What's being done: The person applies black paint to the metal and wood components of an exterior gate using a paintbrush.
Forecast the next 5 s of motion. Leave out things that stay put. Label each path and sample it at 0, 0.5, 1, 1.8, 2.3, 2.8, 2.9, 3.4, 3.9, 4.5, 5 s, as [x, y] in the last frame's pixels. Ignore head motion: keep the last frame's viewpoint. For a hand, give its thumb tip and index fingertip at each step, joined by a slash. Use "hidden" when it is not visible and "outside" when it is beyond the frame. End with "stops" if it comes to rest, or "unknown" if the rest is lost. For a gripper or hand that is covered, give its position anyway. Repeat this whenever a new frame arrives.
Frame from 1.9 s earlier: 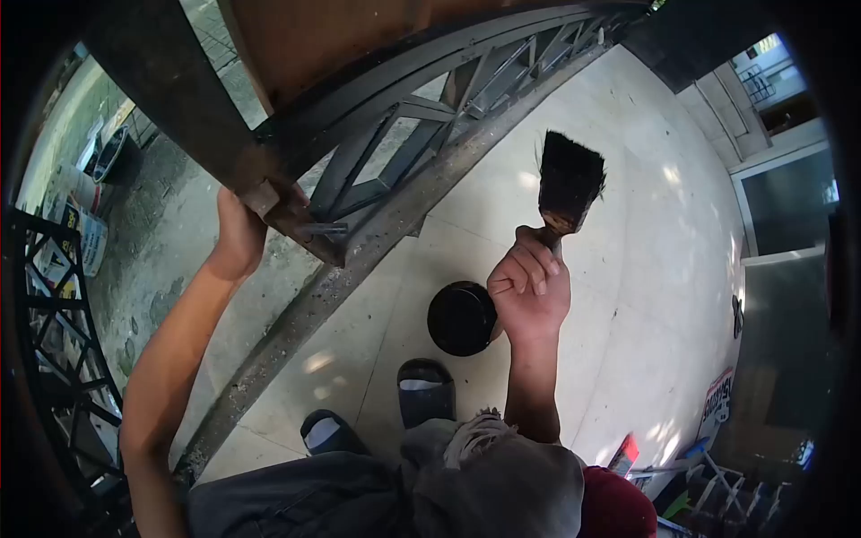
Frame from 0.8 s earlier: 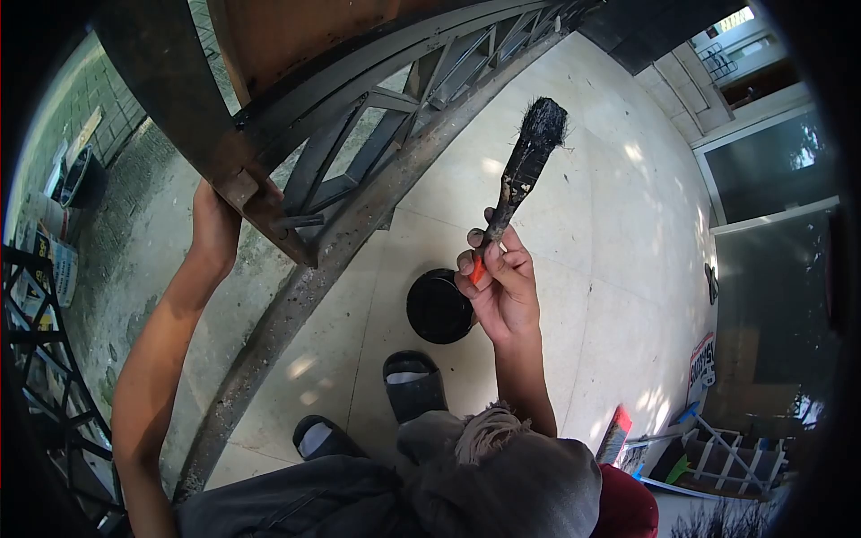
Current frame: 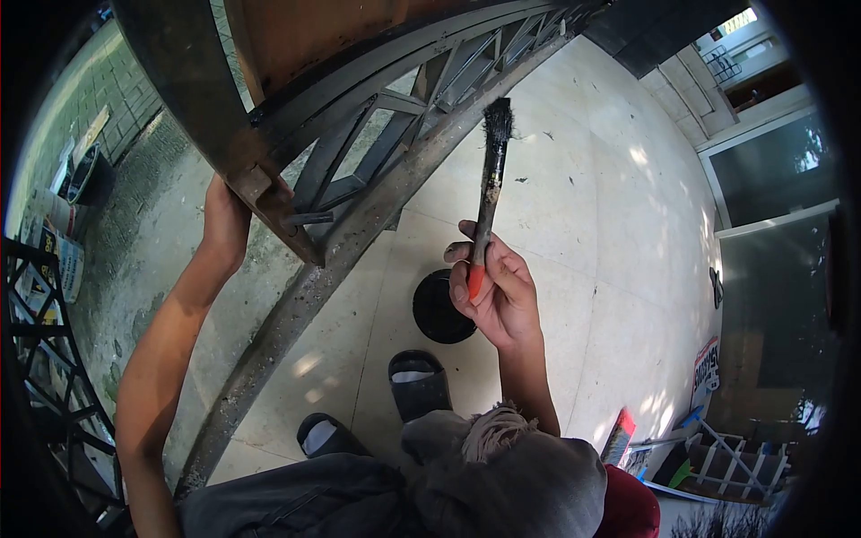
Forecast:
paintbrush with red-tipped handle: [491, 188] [468, 189] [419, 223] [354, 174] [383, 164] [343, 189] [367, 161] [366, 180] [328, 184] [332, 173] [300, 180]
right hand: [495, 247]/[463, 222] [485, 239]/[444, 237] [440, 247]/[424, 259] [396, 206]/[406, 177] [427, 209]/[445, 208] [397, 232]/[404, 230] [417, 205]/[427, 203] [413, 239]/[431, 226] [378, 249]/[405, 248] [396, 258]/[434, 267] [374, 256]/[407, 256]

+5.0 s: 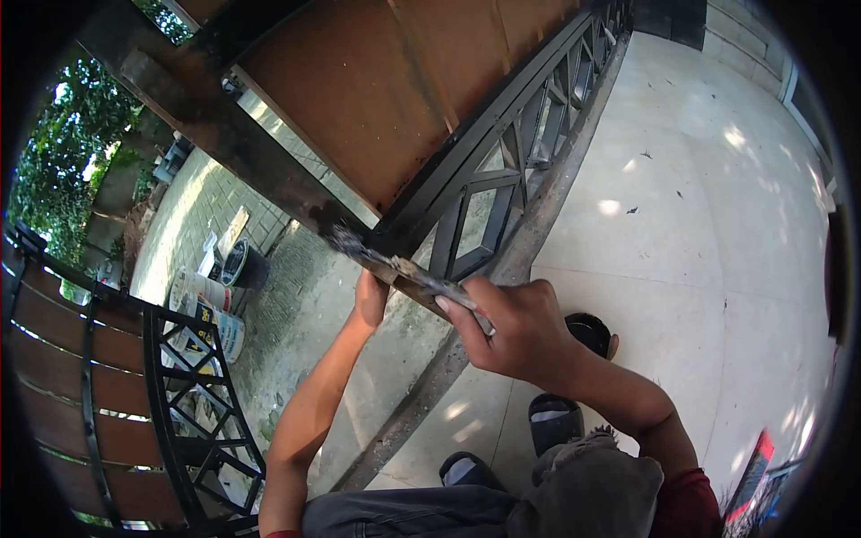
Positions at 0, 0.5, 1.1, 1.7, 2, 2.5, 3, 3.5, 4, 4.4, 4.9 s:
paintbrush with red-tipped handle: [404, 270] [420, 288] [366, 227] [390, 254] [362, 203] [363, 229] [406, 257] [372, 213] [365, 224] [401, 268] [391, 306]
left hand: [375, 259]/[397, 253] [384, 267]/[397, 259] [395, 265]/[404, 250] [377, 257]/[394, 250] [376, 259]/[393, 250] [377, 260]/[393, 253] [378, 261]/[395, 256] [376, 259]/[401, 257] [375, 260]/[394, 258] [380, 264]/[399, 259] [380, 268]/[408, 271]
right hand: [454, 307]/[476, 304] [467, 309]/[491, 308] [425, 280]/[459, 294] [440, 283]/[466, 296] [435, 251]/[461, 280] [435, 264]/[439, 302] [458, 308]/[483, 310] [420, 270]/[437, 262] [418, 268]/[429, 263] [438, 310]/[445, 295] [425, 344]/[433, 330]

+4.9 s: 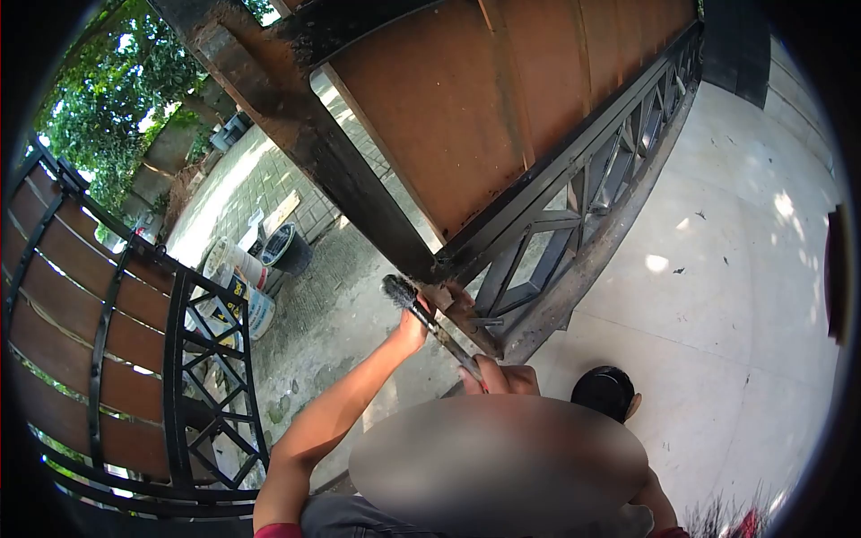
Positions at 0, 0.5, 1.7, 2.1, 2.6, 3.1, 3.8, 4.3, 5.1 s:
paintbrush with red-tipped handle: [439, 332] [446, 317] [488, 287] [515, 315] [492, 289] [487, 300] [505, 304] [518, 289] [543, 304]
left hand: [433, 292]/[459, 298] [445, 289]/[458, 293] [441, 282]/[453, 274] [434, 279]/[455, 276] [448, 292]/[456, 287] [429, 283]/[443, 272] [424, 278]/[444, 270] [436, 282]/[456, 283] [423, 276]/[459, 290]
right hand: [464, 375]/[475, 364] [473, 362]/[481, 351] [541, 302]/[541, 288] [555, 328]/[552, 307] [542, 310]/[547, 283] [540, 337]/[546, 303] [551, 336]/[558, 312] [562, 316]/[568, 301] [586, 317]/[573, 326]

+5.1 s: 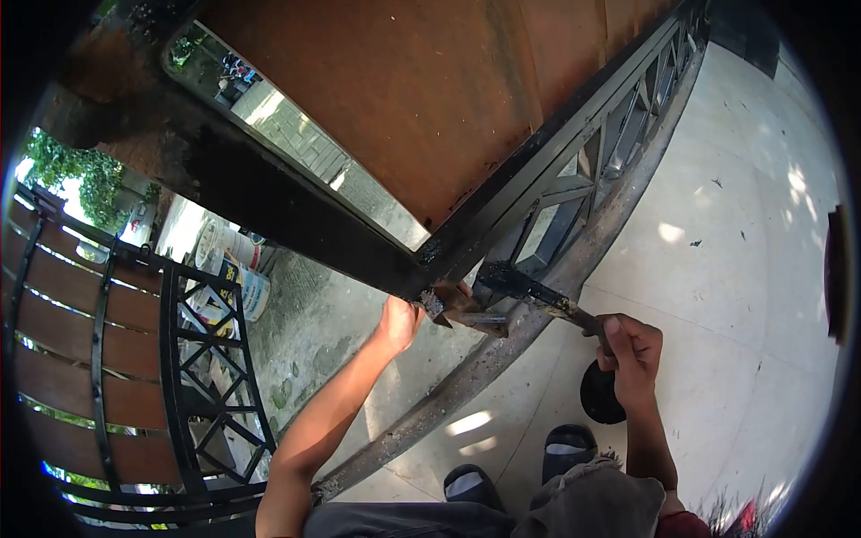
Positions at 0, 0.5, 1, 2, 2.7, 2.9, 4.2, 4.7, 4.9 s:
paintbrush with red-tipped handle: [554, 303] [523, 297] [502, 313] [593, 264] [618, 174] [593, 204] [498, 337] [499, 328] [535, 288]
left hand: [408, 270]/[453, 279] [418, 276]/[453, 274] [411, 281]/[436, 273] [422, 275]/[456, 283] [419, 268]/[456, 280] [436, 272]/[454, 282] [423, 268]/[453, 275] [420, 267]/[439, 270] [417, 271]/[441, 277]
right hand: [607, 322]/[590, 329] [560, 341]/[567, 316] [534, 348]/[519, 354] [605, 316]/[595, 320] [644, 224]/[645, 237] [632, 240]/[638, 252] [547, 372]/[551, 366] [531, 368]/[522, 384] [550, 347]/[537, 371]

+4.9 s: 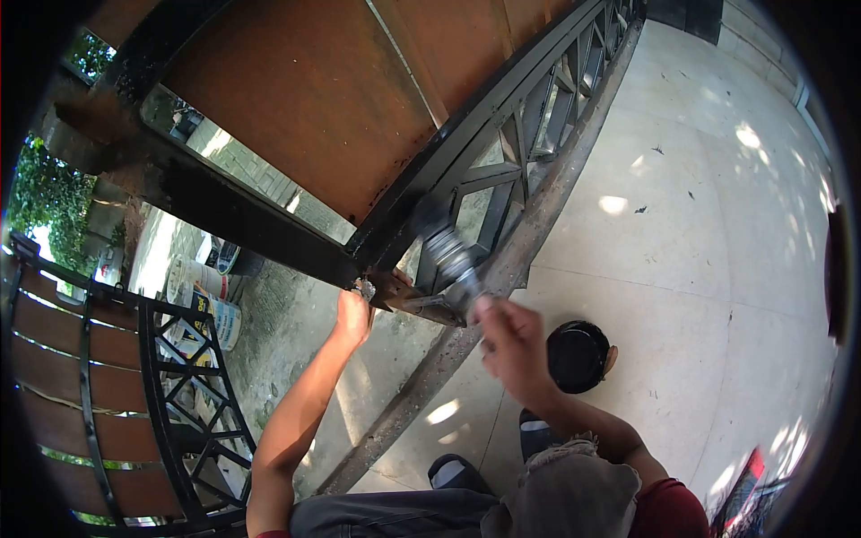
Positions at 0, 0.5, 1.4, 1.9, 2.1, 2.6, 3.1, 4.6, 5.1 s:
paintbrush with red-tipped handle: [455, 262] [427, 303] [460, 252] [449, 266] [447, 272] [447, 268] [452, 257] [504, 173] [471, 240]
right hand: [477, 313]/[472, 338] [464, 327]/[462, 353] [500, 288]/[500, 322] [491, 300]/[485, 326] [493, 299]/[487, 325] [494, 293]/[487, 318] [499, 290]/[490, 316] [532, 216]/[538, 218] [521, 249]/[526, 242]

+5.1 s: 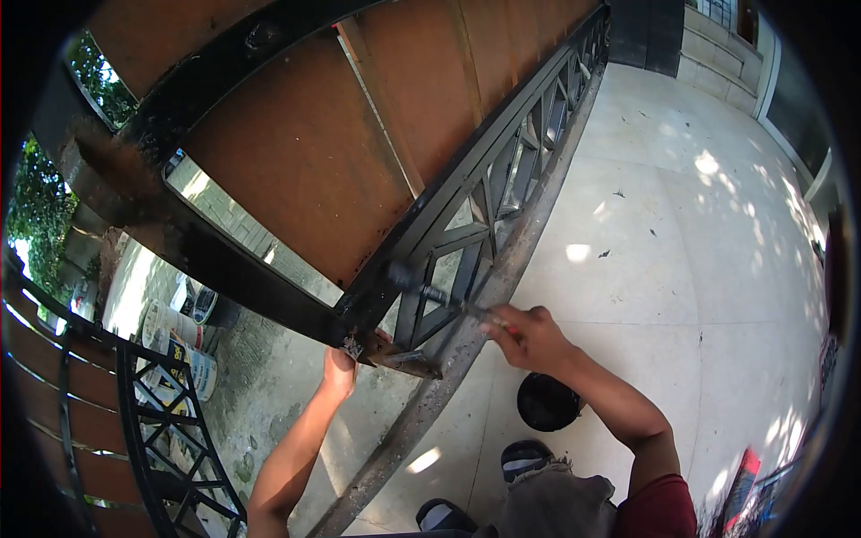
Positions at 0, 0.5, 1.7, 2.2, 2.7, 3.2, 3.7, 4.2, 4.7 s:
paintbrush with red-tipped handle: [447, 300] [447, 310] [442, 326] [390, 347] [389, 343] [392, 324] [382, 356] [386, 344] [391, 334]
left hand: [352, 325]/[374, 327] [353, 324]/[373, 327] [343, 322]/[365, 318] [341, 329]/[364, 318] [339, 325]/[363, 312] [340, 321]/[365, 312] [344, 323]/[368, 319] [348, 327]/[363, 313] [347, 329]/[360, 315]
right hand: [492, 305]/[496, 299] [489, 335]/[490, 328] [482, 334]/[486, 321] [420, 354]/[433, 349] [412, 345]/[423, 339] [420, 327]/[436, 325] [417, 365]/[423, 356] [434, 359]/[412, 336] [447, 343]/[408, 331]

